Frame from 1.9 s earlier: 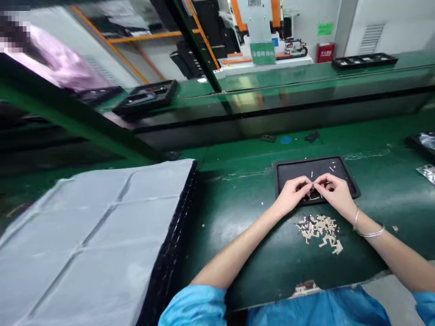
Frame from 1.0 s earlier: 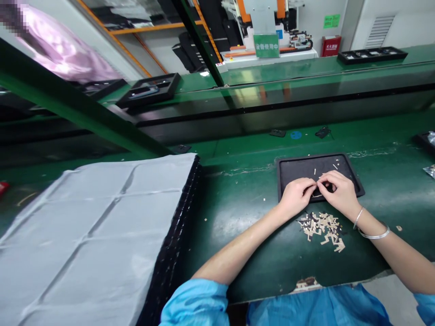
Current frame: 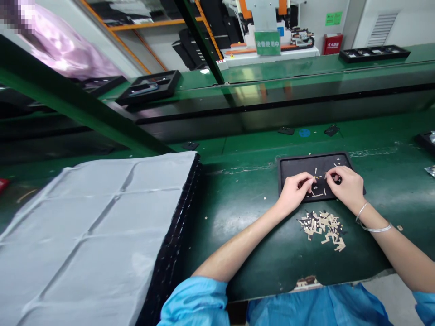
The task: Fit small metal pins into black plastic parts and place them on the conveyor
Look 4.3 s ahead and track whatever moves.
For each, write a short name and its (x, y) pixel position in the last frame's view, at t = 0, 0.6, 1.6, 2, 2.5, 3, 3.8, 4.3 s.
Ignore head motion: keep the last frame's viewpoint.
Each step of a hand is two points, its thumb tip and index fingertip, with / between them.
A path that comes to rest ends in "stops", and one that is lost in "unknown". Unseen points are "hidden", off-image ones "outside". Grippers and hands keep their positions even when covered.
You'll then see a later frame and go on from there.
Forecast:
black plastic plate: (191, 145) (191, 145) (191, 145) (191, 145) (191, 145) (191, 145) (191, 145) (220, 140)
left hand: (314, 179)/(317, 185) (315, 183)/(320, 188) (313, 181)/(316, 187) (313, 174)/(313, 182) (314, 176)/(310, 184) (316, 184)/(308, 190) (311, 174)/(309, 179) (236, 148)/(234, 143)
right hand: (329, 174)/(327, 179) (319, 183)/(317, 185) (325, 178)/(323, 182) (317, 181)/(316, 182) (327, 178)/(320, 178) (318, 187)/(317, 189) (323, 181)/(324, 182) (319, 184)/(320, 186)

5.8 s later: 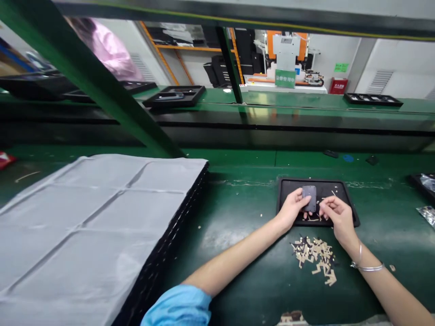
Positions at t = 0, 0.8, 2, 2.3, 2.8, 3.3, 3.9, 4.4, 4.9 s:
black plastic plate: (309, 197) (313, 202) stops
left hand: (316, 195)/(311, 195) (324, 211)/(312, 204) (324, 211)/(312, 205) (325, 211)/(313, 205) (322, 209)/(311, 201) (323, 210)/(314, 201) (323, 209)/(314, 199) (322, 211)/(318, 201) (329, 219)/(321, 195)
right hand: (319, 204)/(320, 207) (322, 203)/(325, 205) (322, 202)/(325, 204) (321, 202)/(325, 204) (324, 199)/(325, 199) (322, 200)/(327, 202) (320, 200)/(326, 202) (322, 204)/(328, 203) (321, 206)/(328, 206)

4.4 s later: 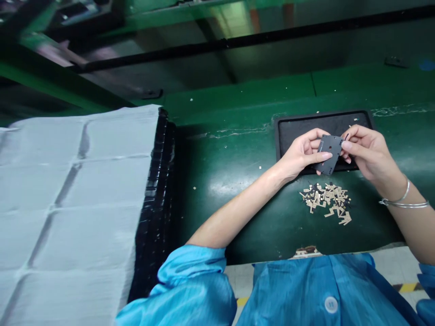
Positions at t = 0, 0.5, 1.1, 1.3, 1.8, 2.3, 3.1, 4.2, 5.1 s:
black plastic plate: (330, 153) (328, 148) (319, 146) (320, 147) (325, 148) (322, 146) (278, 87) (315, 73) (315, 73)
left hand: (338, 156)/(330, 141) (345, 164)/(334, 134) (334, 151)/(335, 130) (330, 151)/(335, 133) (339, 158)/(334, 133) (339, 152)/(329, 131) (266, 67)/(265, 73) (344, 141)/(331, 150) (308, 137)/(310, 139)
right hand: (338, 145)/(344, 143) (335, 149)/(344, 147) (334, 152)/(342, 152) (334, 153)/(340, 152) (346, 133)/(346, 144) (331, 147)/(339, 146) (316, 187)/(321, 190) (332, 151)/(335, 154) (337, 136)/(339, 139)

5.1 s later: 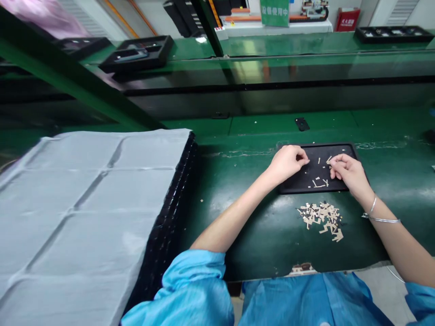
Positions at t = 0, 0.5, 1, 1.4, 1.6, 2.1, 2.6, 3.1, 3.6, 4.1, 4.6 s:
left hand: (305, 161)/(307, 163) (308, 164)/(301, 175) (329, 168)/(323, 176) (326, 169)/(320, 175) (326, 168)/(321, 173) (325, 170)/(322, 175) (325, 172)/(324, 177) (326, 173)/(322, 179) (324, 167)/(322, 172) (323, 170)/(324, 175) (324, 170)/(323, 176)
right hand: (329, 162)/(331, 164) (327, 161)/(328, 166) (324, 167)/(325, 169) (322, 169)/(324, 172) (325, 166)/(326, 170) (325, 168)/(323, 171) (326, 168)/(323, 172) (326, 170)/(325, 175) (333, 164)/(330, 165) (326, 169)/(325, 171) (330, 167)/(328, 172)

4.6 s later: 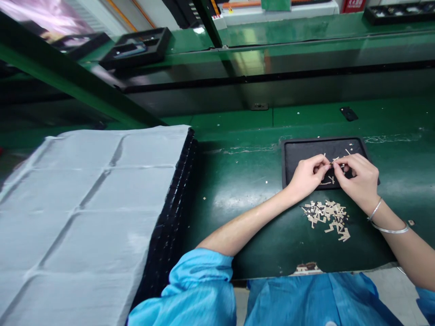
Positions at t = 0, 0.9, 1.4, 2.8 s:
small metal pin strip: (331, 163) (329, 168) (329, 169) (344, 159)
left hand: (331, 166)/(329, 172) (331, 167)/(324, 172) (332, 167)/(324, 172) (379, 258)/(374, 231)
right hand: (337, 163)/(334, 168) (332, 170)/(330, 172) (331, 170)/(332, 172) (343, 159)/(345, 160)

